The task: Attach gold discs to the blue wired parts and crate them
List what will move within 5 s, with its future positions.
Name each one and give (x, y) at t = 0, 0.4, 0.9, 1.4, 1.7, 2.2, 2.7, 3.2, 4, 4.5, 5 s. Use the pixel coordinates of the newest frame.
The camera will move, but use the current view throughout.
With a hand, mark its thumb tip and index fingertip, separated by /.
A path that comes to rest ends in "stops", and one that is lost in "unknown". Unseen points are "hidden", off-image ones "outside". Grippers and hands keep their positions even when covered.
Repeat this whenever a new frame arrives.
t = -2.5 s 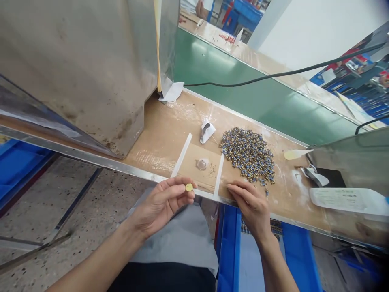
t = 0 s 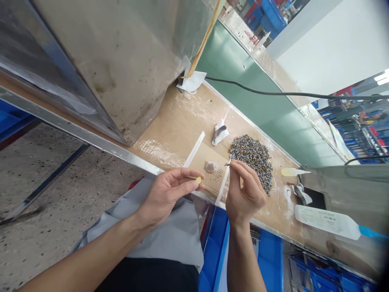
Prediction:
small gold disc: (198, 180) (206, 187) (209, 189) (211, 190) (213, 193) (212, 192) (212, 195) (220, 205) hidden hidden hidden
small blue and gold part: (227, 165) (214, 188) (214, 189) (216, 192) (216, 196) (213, 198) (213, 202) (221, 212) hidden hidden hidden
left hand: (202, 181)/(202, 175) (209, 188)/(208, 181) (214, 190)/(212, 183) (216, 193)/(215, 185) (219, 197)/(217, 189) (216, 197)/(213, 188) (215, 199)/(211, 187) (221, 209)/(217, 196) (246, 243)/(234, 229) (237, 239)/(227, 228) (234, 238)/(224, 228)
right hand: (233, 169)/(231, 165) (221, 190)/(220, 189) (221, 192)/(220, 189) (223, 199)/(223, 195) (220, 205)/(222, 202) (210, 209)/(216, 208) (225, 210)/(232, 203) (224, 208)/(226, 207) (275, 251)/(270, 245) (257, 236)/(261, 238) (256, 240)/(260, 241)

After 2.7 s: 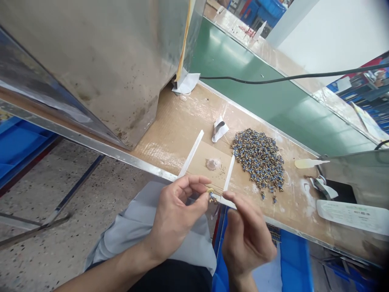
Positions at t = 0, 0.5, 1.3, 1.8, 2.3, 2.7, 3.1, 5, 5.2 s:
small gold disc: (210, 191) (219, 200) hidden hidden hidden hidden hidden hidden hidden
small blue and gold part: (212, 197) (221, 207) hidden hidden hidden hidden hidden hidden hidden
left hand: (213, 194)/(209, 182) (221, 204)/(217, 191) (256, 241)/(243, 227) (246, 237)/(236, 227) (243, 237)/(233, 227) (245, 235)/(237, 230) (244, 238)/(240, 234) unknown
right hand: (225, 205)/(229, 197) (224, 203)/(224, 201) (296, 253)/(290, 246) (277, 237)/(281, 239) (276, 241)/(281, 242) (281, 241)/(285, 243) (295, 227)/(295, 218) (264, 193)/(256, 187) (264, 195)/(256, 190)

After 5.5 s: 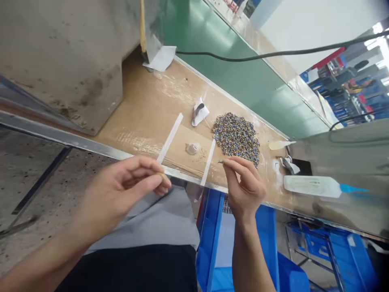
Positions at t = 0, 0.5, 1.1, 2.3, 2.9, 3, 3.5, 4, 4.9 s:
small gold disc: (163, 174) (169, 161) (169, 162) (171, 164) (181, 171) (179, 170) (168, 167) (172, 170) (181, 176)
small blue and gold part: (221, 162) (197, 148) (193, 146) (205, 141) (186, 168) (188, 168) (199, 168) (200, 168) (186, 174)
left hand: (164, 174)/(164, 170) (173, 164)/(175, 156) (172, 165)/(177, 156) (175, 167)/(178, 158) (186, 175)/(190, 166) (184, 173)/(189, 166) (175, 169)/(175, 167) (180, 169)/(184, 166) (186, 180)/(196, 167)
right hand: (228, 166)/(223, 163) (206, 148)/(199, 146) (204, 148)/(193, 146) (211, 147)/(206, 143) (195, 173)/(190, 168) (197, 173)/(193, 168) (206, 170)/(203, 167) (206, 170)/(204, 168) (195, 179)/(189, 174)

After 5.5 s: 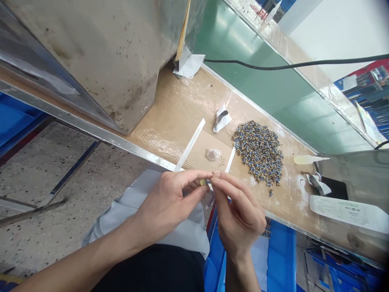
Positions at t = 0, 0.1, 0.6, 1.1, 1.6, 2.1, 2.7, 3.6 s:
small gold disc: (203, 182) (203, 183) (201, 183) (200, 183) (203, 180) (215, 194) (242, 222) hidden
small blue and gold part: (208, 182) (208, 182) (206, 186) (203, 184) (204, 183) (217, 201) (242, 231) hidden
left hand: (207, 187)/(218, 175) (206, 187)/(218, 176) (207, 185)/(218, 176) (202, 187)/(216, 177) (203, 184)/(213, 176) (210, 196)/(214, 200) (234, 225)/(230, 227) (234, 235)/(223, 227)
right hand: (217, 186)/(212, 182) (218, 187)/(211, 183) (214, 190)/(208, 184) (208, 196)/(203, 190) (209, 194)/(207, 188) (221, 197)/(218, 193) (249, 228)/(252, 227) (224, 225)/(224, 219)

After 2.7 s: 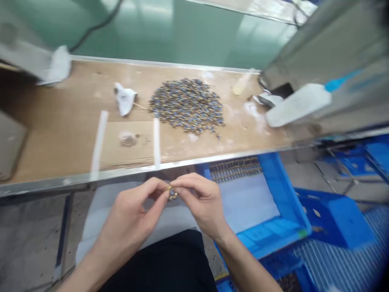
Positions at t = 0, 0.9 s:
left hand: (169, 194)/(169, 198) (204, 197)/(199, 195)
right hand: (176, 189)/(170, 186) (213, 191)/(210, 186)

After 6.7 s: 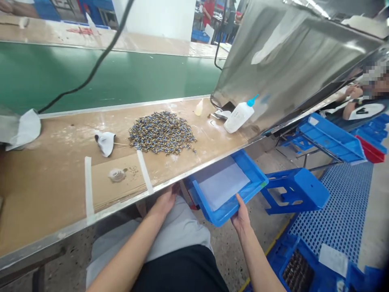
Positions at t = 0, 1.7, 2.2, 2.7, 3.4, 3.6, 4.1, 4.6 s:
blue crate lined with white paper: (222, 182) hidden (220, 191) stops
small gold disc: hidden hidden hidden outside (53, 222) (62, 212) (69, 204) (69, 203)
small blue and gold part: hidden hidden hidden hidden hidden (129, 166) (124, 168) (101, 179)
right hand: (236, 194)/(236, 191) (151, 169)/(141, 162) (153, 158)/(143, 150) (135, 158)/(132, 161) (132, 167)/(129, 170) (133, 164)/(127, 168) (128, 164)/(126, 165) (110, 173)/(98, 178)

